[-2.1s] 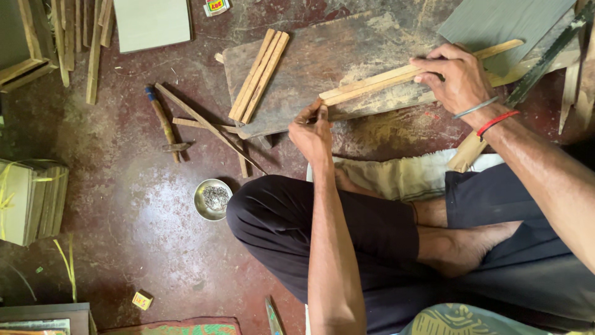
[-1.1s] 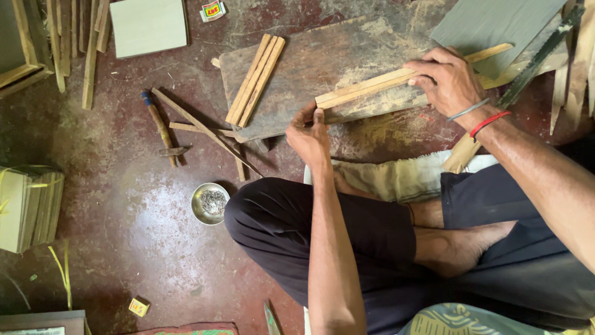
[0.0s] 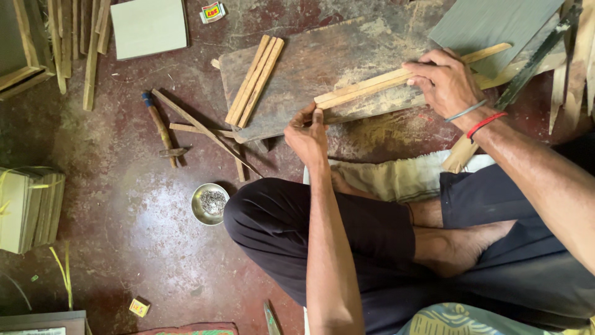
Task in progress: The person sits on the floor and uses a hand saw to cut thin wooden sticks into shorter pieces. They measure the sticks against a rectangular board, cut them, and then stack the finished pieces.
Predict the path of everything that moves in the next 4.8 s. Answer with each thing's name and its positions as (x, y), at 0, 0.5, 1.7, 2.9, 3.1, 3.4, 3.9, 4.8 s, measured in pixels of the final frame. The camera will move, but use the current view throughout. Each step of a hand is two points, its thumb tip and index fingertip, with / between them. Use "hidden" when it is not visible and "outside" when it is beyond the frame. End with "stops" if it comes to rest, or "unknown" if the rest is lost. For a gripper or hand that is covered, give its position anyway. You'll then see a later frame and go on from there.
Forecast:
hand saw with wooden handle: (512, 91) (512, 91) (512, 91) (390, 52) stops
left hand: (316, 110)/(313, 104) (336, 109)/(342, 83) (386, 91)/(393, 64) (386, 91)/(391, 67) (385, 90)/(387, 65) (384, 88)/(389, 65) (377, 92)/(383, 67) (377, 94)/(383, 68)
right hand: (410, 81)/(403, 70) (414, 82)/(406, 70) (414, 88)/(419, 58) (411, 94)/(422, 71) (405, 89)/(417, 66) stops

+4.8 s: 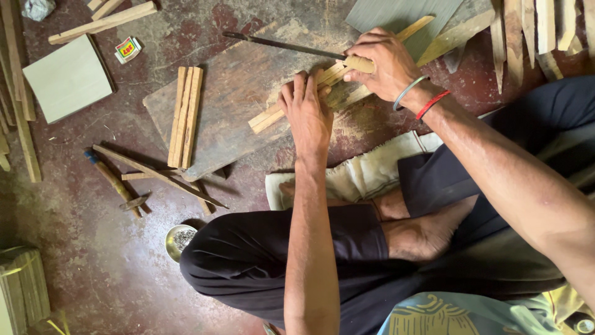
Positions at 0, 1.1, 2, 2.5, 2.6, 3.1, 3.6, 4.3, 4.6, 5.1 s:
hand saw with wooden handle: (313, 51) (355, 71) (350, 72) (340, 50) (352, 70) (337, 51) (360, 89) (355, 83) (335, 46) (355, 87)
long and short wooden sticks held together: (336, 73) (338, 71) (337, 72) (333, 63) (340, 70) (335, 74) (346, 83) (335, 71) stops
left hand: (318, 98)/(314, 71) (321, 97)/(321, 67) (323, 89)/(320, 66) (327, 102)/(323, 68) (326, 99)/(322, 63) (325, 103)/(326, 71) (328, 102)/(322, 65) (326, 91)/(319, 69) (323, 89)/(317, 69) (322, 84)/(317, 60)
right hand: (346, 85)/(351, 59) (377, 107)/(379, 105) (373, 109)/(378, 109) (364, 94)/(368, 94) (367, 99)/(370, 100) (365, 93)/(368, 97) (366, 115)/(368, 122) (379, 129)/(376, 116) (365, 105)/(366, 110) (370, 116)/(372, 124)

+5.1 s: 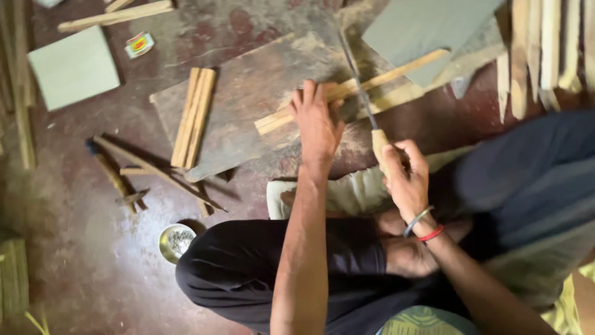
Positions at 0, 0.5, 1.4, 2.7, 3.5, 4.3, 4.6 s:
hand saw with wooden handle: (366, 104) (353, 72) (365, 109) (366, 111) (348, 66) (346, 71) (348, 64)
long and short wooden sticks held together: (347, 90) (344, 83) (345, 105) (346, 99) (339, 79) (338, 89) (338, 84)
left hand: (333, 99)/(331, 76) (338, 112)/(331, 82) (346, 132)/(332, 103) (336, 114)/(329, 87) (341, 119)/(325, 91) (335, 113)/(327, 84) (336, 116)/(327, 85)
right hand: (380, 133)/(380, 141) (377, 117)/(377, 122) (387, 138)/(388, 143) (382, 131)/(382, 135) (374, 121)/(375, 130) (369, 123)/(371, 134) (373, 119)/(373, 125)

